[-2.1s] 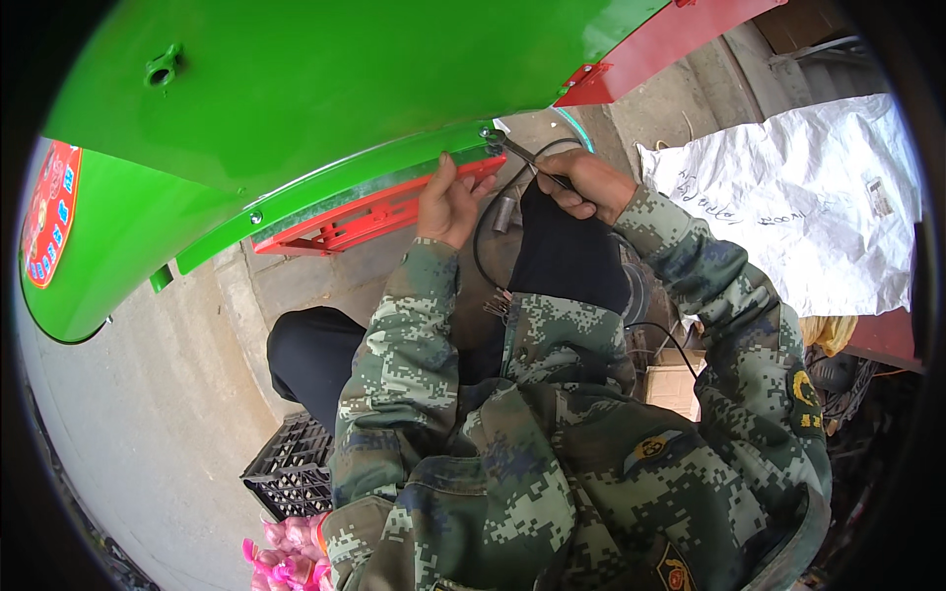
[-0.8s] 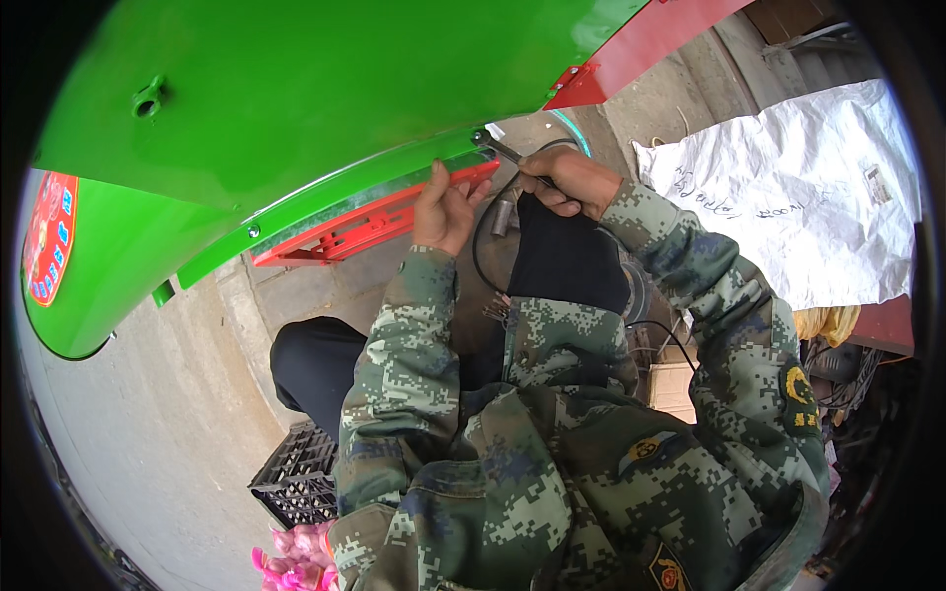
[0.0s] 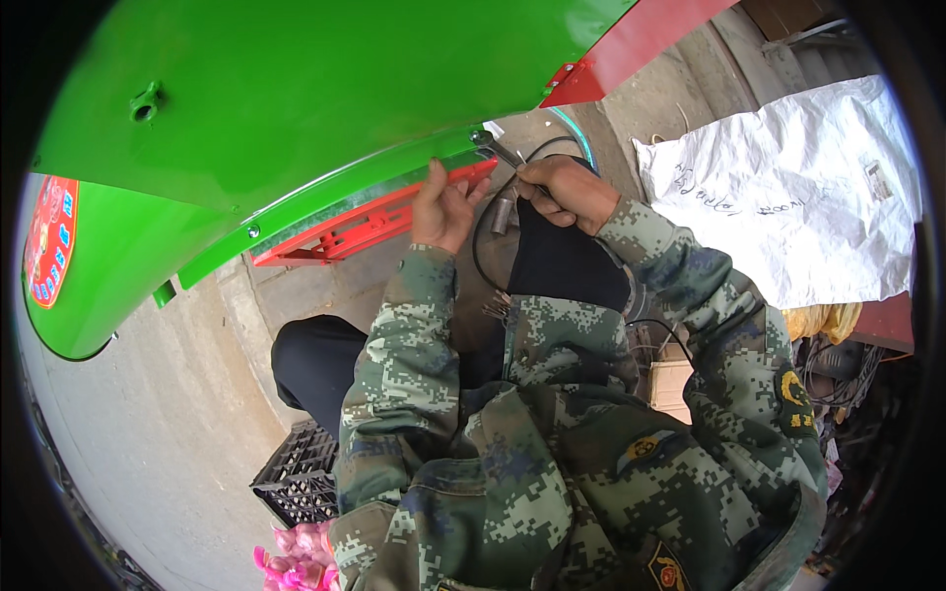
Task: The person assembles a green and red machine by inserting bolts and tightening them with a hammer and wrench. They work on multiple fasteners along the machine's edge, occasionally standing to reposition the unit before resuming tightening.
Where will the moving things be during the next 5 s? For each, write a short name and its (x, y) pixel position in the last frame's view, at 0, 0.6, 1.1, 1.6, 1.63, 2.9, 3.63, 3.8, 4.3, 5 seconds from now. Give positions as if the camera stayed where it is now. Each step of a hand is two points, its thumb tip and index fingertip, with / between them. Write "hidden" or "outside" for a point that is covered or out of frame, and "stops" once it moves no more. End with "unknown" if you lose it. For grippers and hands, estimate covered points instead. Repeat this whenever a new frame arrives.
metal open-end wrench: (513, 163) (474, 189) (512, 155) (476, 184) (481, 188) (521, 166) (483, 177) (479, 176) (517, 157) (510, 158)
left hand: (430, 162)/(448, 145) (435, 164)/(461, 154) (432, 161)/(450, 145) (440, 165)/(470, 159) (442, 163)/(474, 158) (439, 162)/(454, 145) (446, 167)/(468, 153) (447, 171)/(477, 161) (442, 163)/(453, 145) (451, 166)/(457, 149)
right hand: (522, 166)/(527, 192) (467, 199)/(464, 218) (523, 158)/(536, 184) (470, 189)/(462, 214) (481, 191)/(472, 217) (526, 163)/(540, 195) (479, 184)/(475, 204) (474, 181)/(469, 207) (522, 155)/(543, 182) (514, 157)/(531, 185)

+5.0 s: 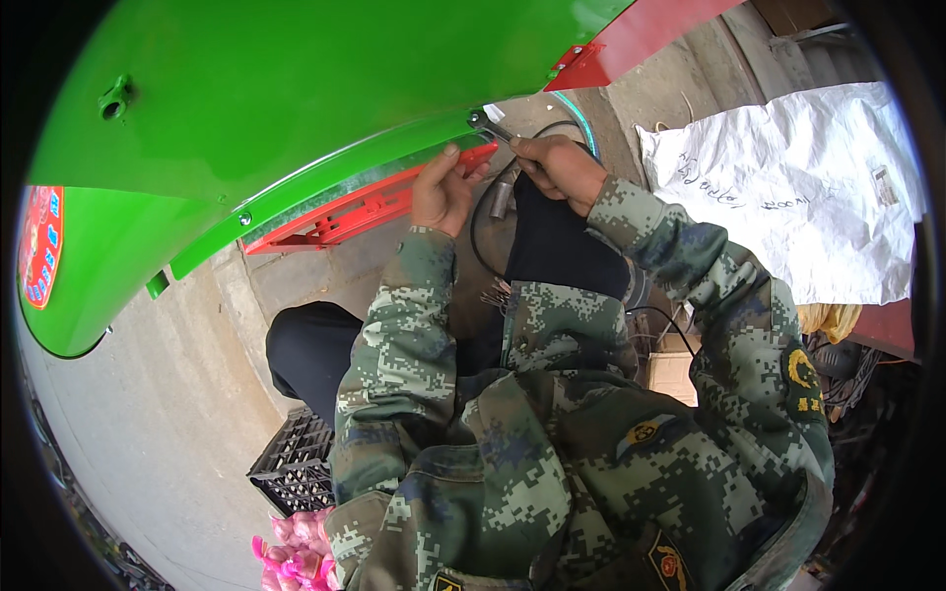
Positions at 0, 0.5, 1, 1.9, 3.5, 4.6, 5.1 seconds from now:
metal open-end wrench: (510, 140) (477, 161) (515, 138) (505, 135) (324, 184) (272, 230) (328, 194)
left hand: (449, 148)/(456, 131) (449, 158)/(475, 145) (439, 146)/(448, 131) (448, 147)/(453, 130) (261, 177)/(269, 162) (244, 182)/(255, 154) (250, 176)/(255, 155)
right hand: (515, 139)/(531, 167) (471, 167)/(467, 190) (522, 137)/(544, 169) (513, 138)/(532, 166) (333, 184)/(340, 207) (267, 227)/(262, 257) (328, 184)/(347, 212)

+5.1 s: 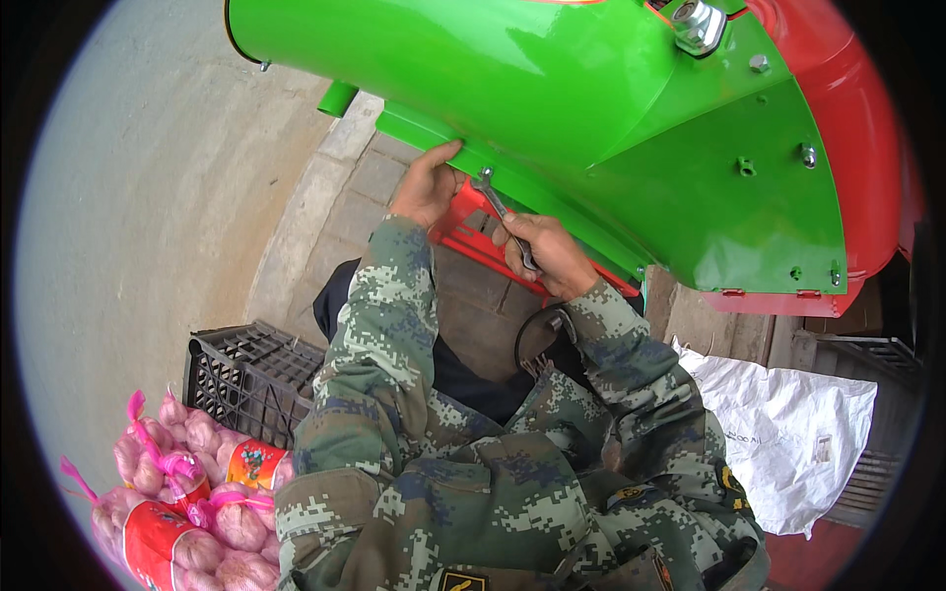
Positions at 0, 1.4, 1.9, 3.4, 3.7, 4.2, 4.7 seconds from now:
metal open-end wrench: (504, 219) (509, 222) (502, 221) (441, 188) (434, 193) (417, 202) (499, 266)
left hand: (458, 144)/(469, 133) (459, 140)/(474, 132) (459, 141)/(472, 131) (446, 160)/(459, 140) (457, 142)/(475, 133) (468, 153)/(478, 154) (468, 146)/(476, 136)
right hand: (513, 213)/(503, 241) (511, 216)/(503, 245) (505, 210)/(491, 239) (438, 173)/(407, 184) (458, 202)/(434, 222) (440, 184)/(424, 203) (508, 251)/(484, 269)

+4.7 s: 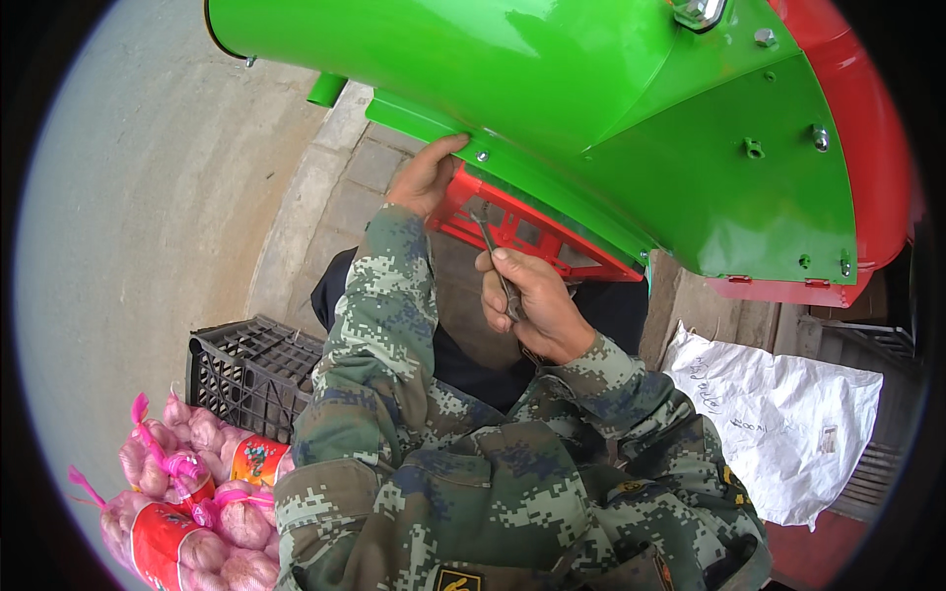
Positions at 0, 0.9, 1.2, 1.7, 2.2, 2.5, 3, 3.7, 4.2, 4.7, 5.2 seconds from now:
metal open-end wrench: (495, 256) (495, 202) (485, 202) (437, 164) (508, 215) (499, 205) (479, 199) (421, 196) (491, 210) (502, 197) (483, 194)
left hand: (460, 136)/(469, 126) (460, 133)/(469, 126) (460, 136)/(471, 127) (462, 153)/(470, 141) (463, 135)/(473, 127) (460, 132)/(470, 124) (461, 135)/(471, 124) (433, 138)/(451, 132) (445, 136)/(459, 130) (457, 134)/(467, 125) (462, 136)/(476, 129)
right hand: (503, 240)/(480, 259) (501, 201)/(481, 214) (484, 196)/(464, 212) (396, 126)/(395, 154) (494, 216)/(480, 249) (502, 207)/(496, 238) (475, 194)/(468, 228) (393, 199)/(393, 229) (494, 217)/(481, 237) (510, 204)/(501, 226) (474, 195)/(465, 216)

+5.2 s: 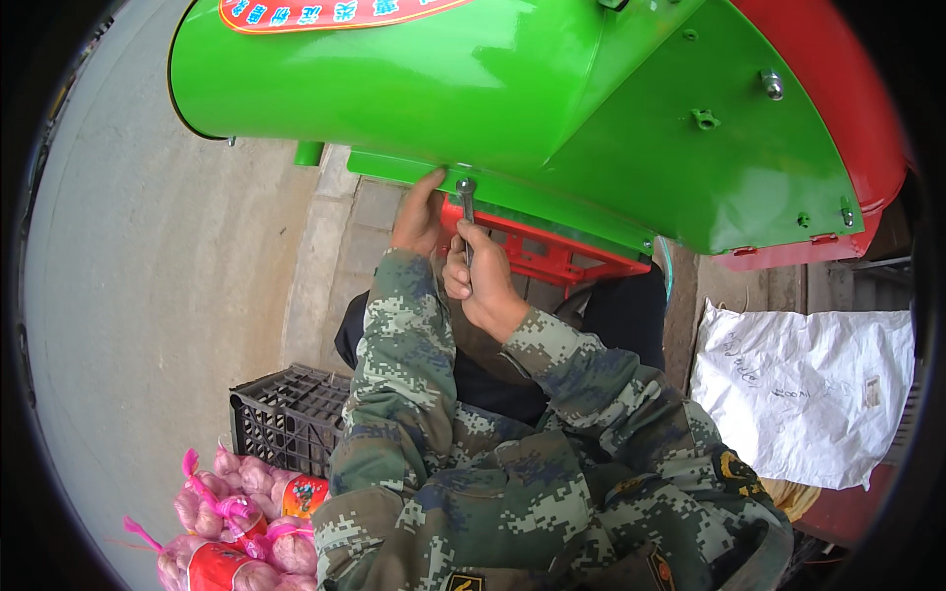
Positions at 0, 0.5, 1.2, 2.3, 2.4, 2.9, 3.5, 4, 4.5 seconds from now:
metal open-end wrench: (469, 222) (415, 231) (481, 229) (466, 243) (477, 238) (467, 221) (456, 246) (478, 224) (447, 225)
right hand: (460, 225)/(456, 247) (369, 234)/(381, 259) (486, 228)/(484, 264) (465, 244)/(459, 275) (480, 237)/(473, 270) (451, 224)/(447, 254) (448, 244)/(448, 281) (481, 220)/(484, 254) (434, 225)/(425, 260)

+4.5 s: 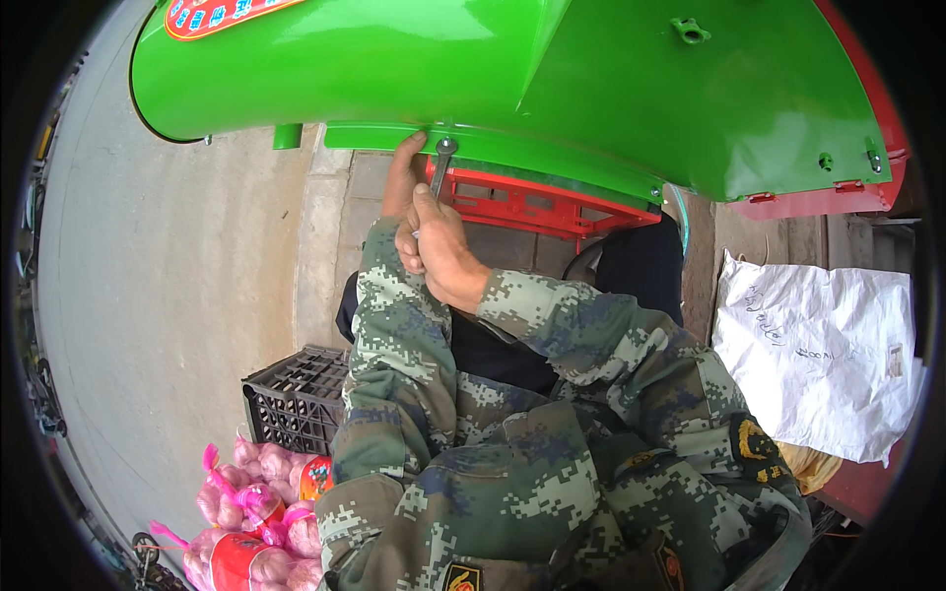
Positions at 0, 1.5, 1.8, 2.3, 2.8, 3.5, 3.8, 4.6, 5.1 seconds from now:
metal open-end wrench: (435, 188) (439, 186) (476, 191) (486, 163) (468, 180) (536, 256) (746, 269) hidden hidden
left hand: (422, 134)/(435, 121) (419, 135)/(432, 121) (418, 135)/(427, 121) (419, 135)/(428, 119) (419, 136)/(427, 123) (417, 139)/(423, 127) (425, 139)/(432, 130) (427, 142)/(432, 136) (433, 170)/(427, 180)
right hand: (421, 189)/(415, 227) (431, 188)/(420, 221) (482, 182)/(487, 230) (486, 158)/(508, 188) (476, 178)/(483, 214) (549, 270)/(543, 294) (728, 279)/(713, 267) unknown

